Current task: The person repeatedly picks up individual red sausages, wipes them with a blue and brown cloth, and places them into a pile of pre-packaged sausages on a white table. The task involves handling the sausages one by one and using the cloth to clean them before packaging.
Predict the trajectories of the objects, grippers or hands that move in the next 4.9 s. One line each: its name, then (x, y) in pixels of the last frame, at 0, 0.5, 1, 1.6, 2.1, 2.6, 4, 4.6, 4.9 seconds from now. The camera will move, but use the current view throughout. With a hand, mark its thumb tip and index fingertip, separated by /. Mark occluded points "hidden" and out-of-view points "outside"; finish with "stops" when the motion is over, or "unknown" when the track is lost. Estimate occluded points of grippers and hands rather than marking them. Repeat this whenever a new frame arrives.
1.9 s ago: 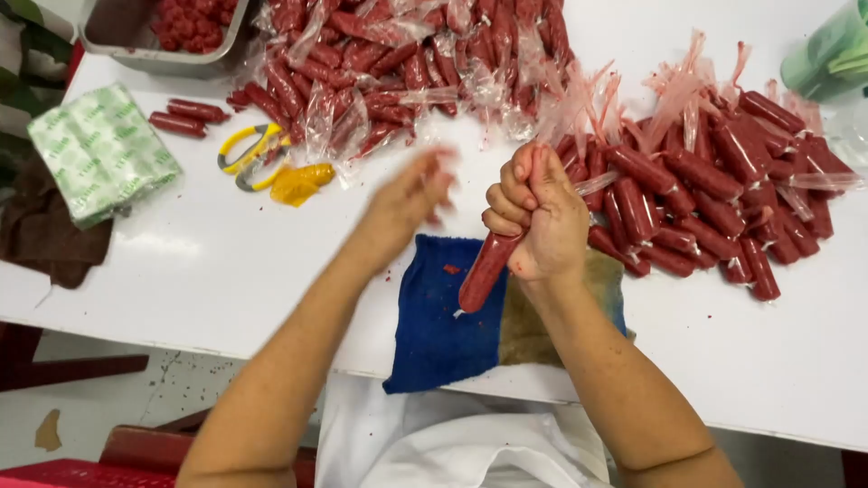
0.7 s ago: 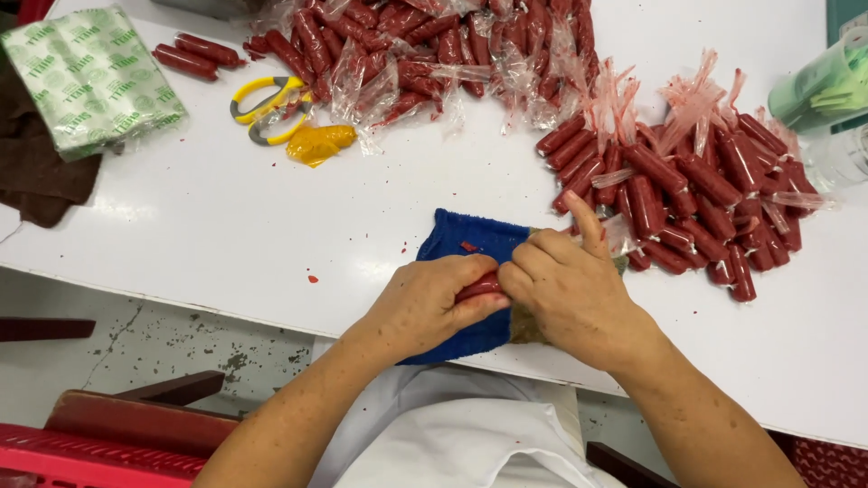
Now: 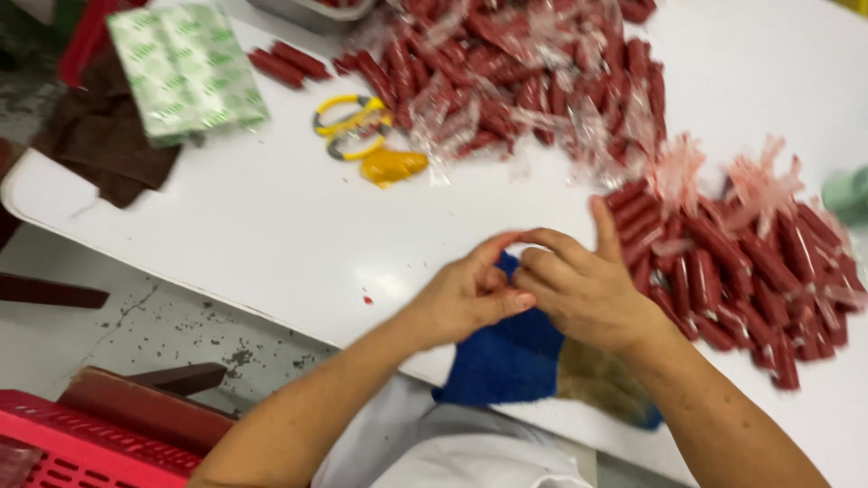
red sausage in plastic casing: (496, 278) (406, 292) (449, 251) (595, 354) (551, 356) (536, 362) (565, 369) (542, 349) (792, 249)
left hand: (525, 303)/(523, 238) (434, 276)/(431, 274) (451, 225)/(472, 236) (528, 374)/(550, 358) (478, 345)/(541, 416) (507, 424)/(515, 440) (575, 385)/(547, 373) (540, 328)/(542, 312) (597, 111)/(651, 84)
right hand: (526, 283)/(525, 274) outside (472, 249)/(465, 270) (594, 352)/(592, 368) (523, 394)/(515, 385) (527, 417)/(513, 404) (578, 389)/(562, 371) (570, 345)/(554, 334) (775, 224)/(775, 211)

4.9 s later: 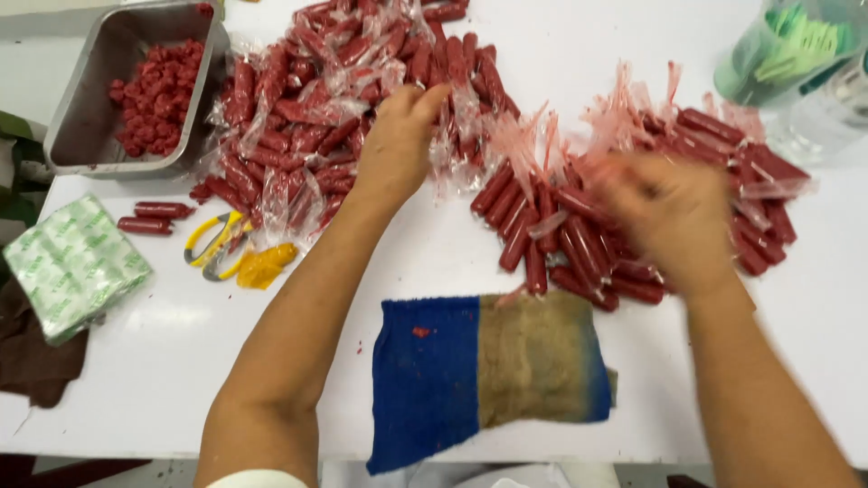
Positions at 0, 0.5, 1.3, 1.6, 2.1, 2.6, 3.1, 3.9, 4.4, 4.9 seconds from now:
red sausage in plastic casing: (644, 187) (633, 155) stops
red sausage in plastic casing: hidden (474, 161) (436, 386) (424, 391) (364, 424) (219, 407) (192, 282) (470, 391) (459, 378) (443, 364)
left hand: (414, 135)/(447, 90) (486, 123)/(485, 128) (461, 395)/(443, 398) (448, 399)/(424, 406) (397, 436)/(417, 409) (256, 390)/(275, 334) (212, 291)/(217, 278) (237, 427)/(306, 329) (440, 455)/(437, 477) (492, 393)/(497, 407)
right hand: (597, 178)/(593, 164) (504, 200)/(518, 136) (497, 386)/(429, 355) (451, 383)/(462, 379) (398, 417)/(395, 394) (239, 280)/(254, 281) (182, 264)/(180, 286) (435, 397)/(451, 384) (451, 433)/(448, 441) (480, 365)/(481, 368)

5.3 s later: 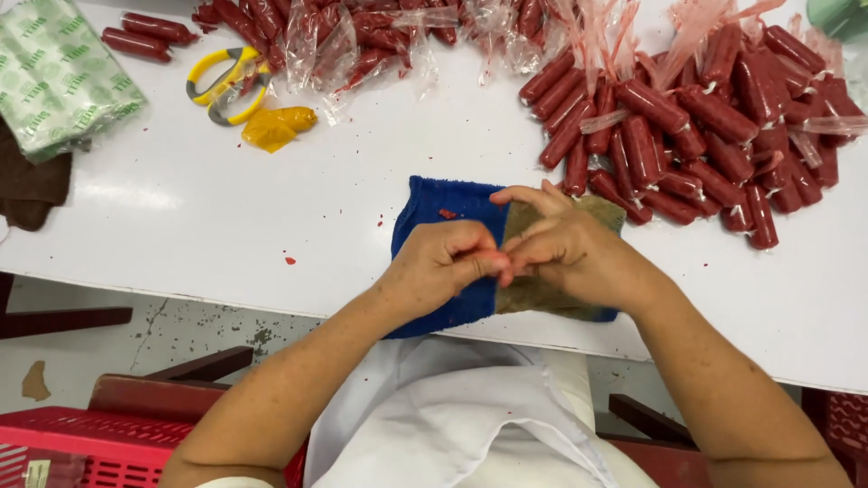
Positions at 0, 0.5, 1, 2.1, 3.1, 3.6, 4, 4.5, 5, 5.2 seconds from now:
red sausage in plastic casing: (532, 258) (517, 263) (522, 273) hidden hidden hidden hidden hidden hidden hidden
red sausage in plastic casing: hidden hidden hidden (604, 98) (453, 242) (377, 251) (293, 256) (295, 121) (495, 261) (472, 249)
left hand: (510, 260)/(497, 269) (506, 315)/(504, 288) (492, 196)/(491, 199) (596, 74)/(615, 67) (476, 255)/(470, 237) (408, 286)/(421, 191) (328, 243)/(346, 239) (271, 89)/(293, 95) (286, 250)/(366, 235) (440, 312)/(462, 331)
right hand: (515, 274)/(506, 280) (485, 258)/(489, 247) (512, 255)/(493, 270) (552, 111)/(564, 85) (477, 230)/(486, 228) (445, 198)/(448, 210) unknown

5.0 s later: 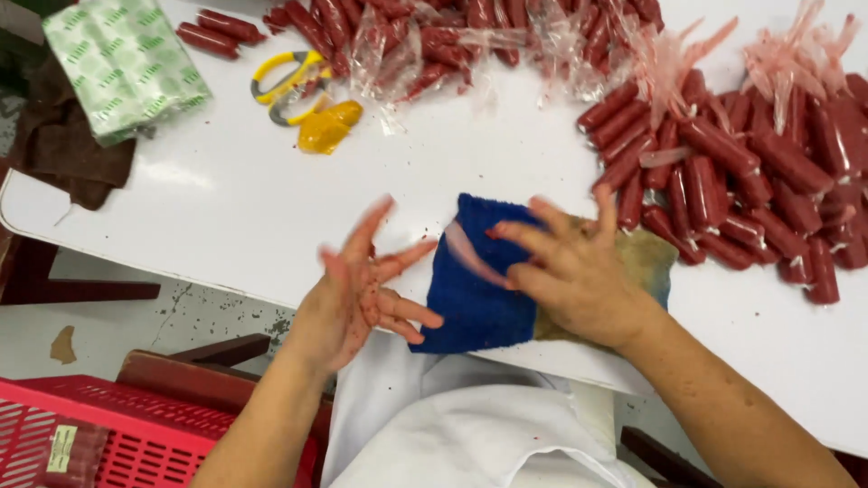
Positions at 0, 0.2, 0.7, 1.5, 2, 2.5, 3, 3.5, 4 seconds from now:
red sausage in plastic casing: (545, 287) (518, 270) (498, 276) (539, 273) (529, 279) (821, 105) hidden hidden hidden
red sausage in plastic casing: hidden hidden hidden hidden hidden hidden outside (573, 237) (523, 290)
left hand: (351, 260)/(422, 249) (481, 330)/(500, 351) (535, 309)/(542, 319) (524, 303)/(505, 273) (523, 290)/(520, 288) (568, 30)/outside (637, 7)/(642, 9) (580, 247)/(574, 255) (542, 301)/(526, 318)
right hand: (500, 284)/(512, 277) (501, 326)/(486, 317) (540, 283)/(541, 284) (508, 277)/(509, 265) (499, 278)/(498, 250) (778, 106)/(796, 78) (637, 243)/(621, 211) (706, 151)/(674, 174) (571, 291)/(558, 282)

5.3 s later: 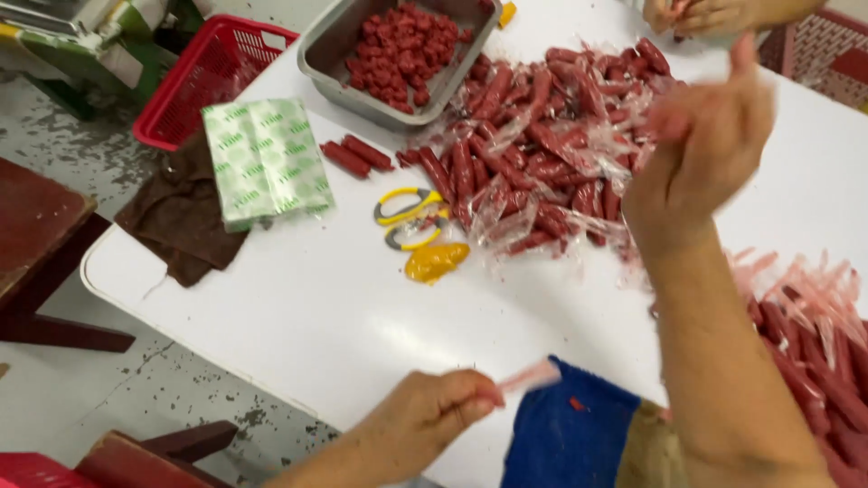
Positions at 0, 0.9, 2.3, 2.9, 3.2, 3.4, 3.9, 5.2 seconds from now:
red sausage in plastic casing: (454, 404) (611, 426) (637, 442) outside outside outside (652, 484) hidden
pile of loosely wrapped sausages: (549, 149) (549, 149) (549, 149) (549, 149) (549, 149) (549, 149) (549, 149) (573, 181)
pile of tied sausages: (807, 380) (807, 380) (807, 380) (807, 380) (807, 380) (807, 380) (807, 380) (824, 403)
left hand: (495, 404)/(495, 409) (630, 430)/(620, 434) (643, 487)/outside outside outside outside outside (609, 291)/(616, 275)
right hand: (659, 117)/(654, 125) (613, 431)/(589, 422) outside outside outside outside/(643, 485) (630, 486)/(624, 435) (698, 389)/(699, 363)

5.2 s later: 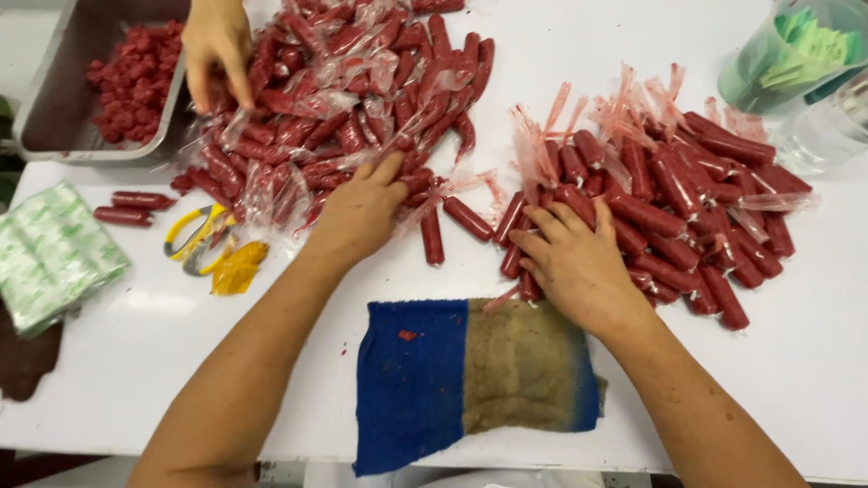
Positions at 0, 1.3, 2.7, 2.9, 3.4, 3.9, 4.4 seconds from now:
red sausage in plastic casing: hidden hidden (367, 358) (375, 371) (351, 407) (319, 433) (193, 422)
pile of loosely wrapped sausages: (339, 115) (325, 111) (274, 160) stops
pile of tied sausages: (658, 210) (645, 214) (638, 207) stops
left hand: (402, 208)/(409, 188) (472, 105)/(474, 95) (327, 325)/(338, 293) (403, 369)/(403, 327) (381, 411)/(343, 431) (340, 452)/(359, 438) (212, 420)/(242, 378)
right hand: (518, 258)/(514, 233) (478, 234)/(485, 211) (437, 264)/(391, 262) (419, 286)/(384, 263) (387, 391)/(385, 394) (348, 394)/(366, 389) (211, 333)/(238, 319)

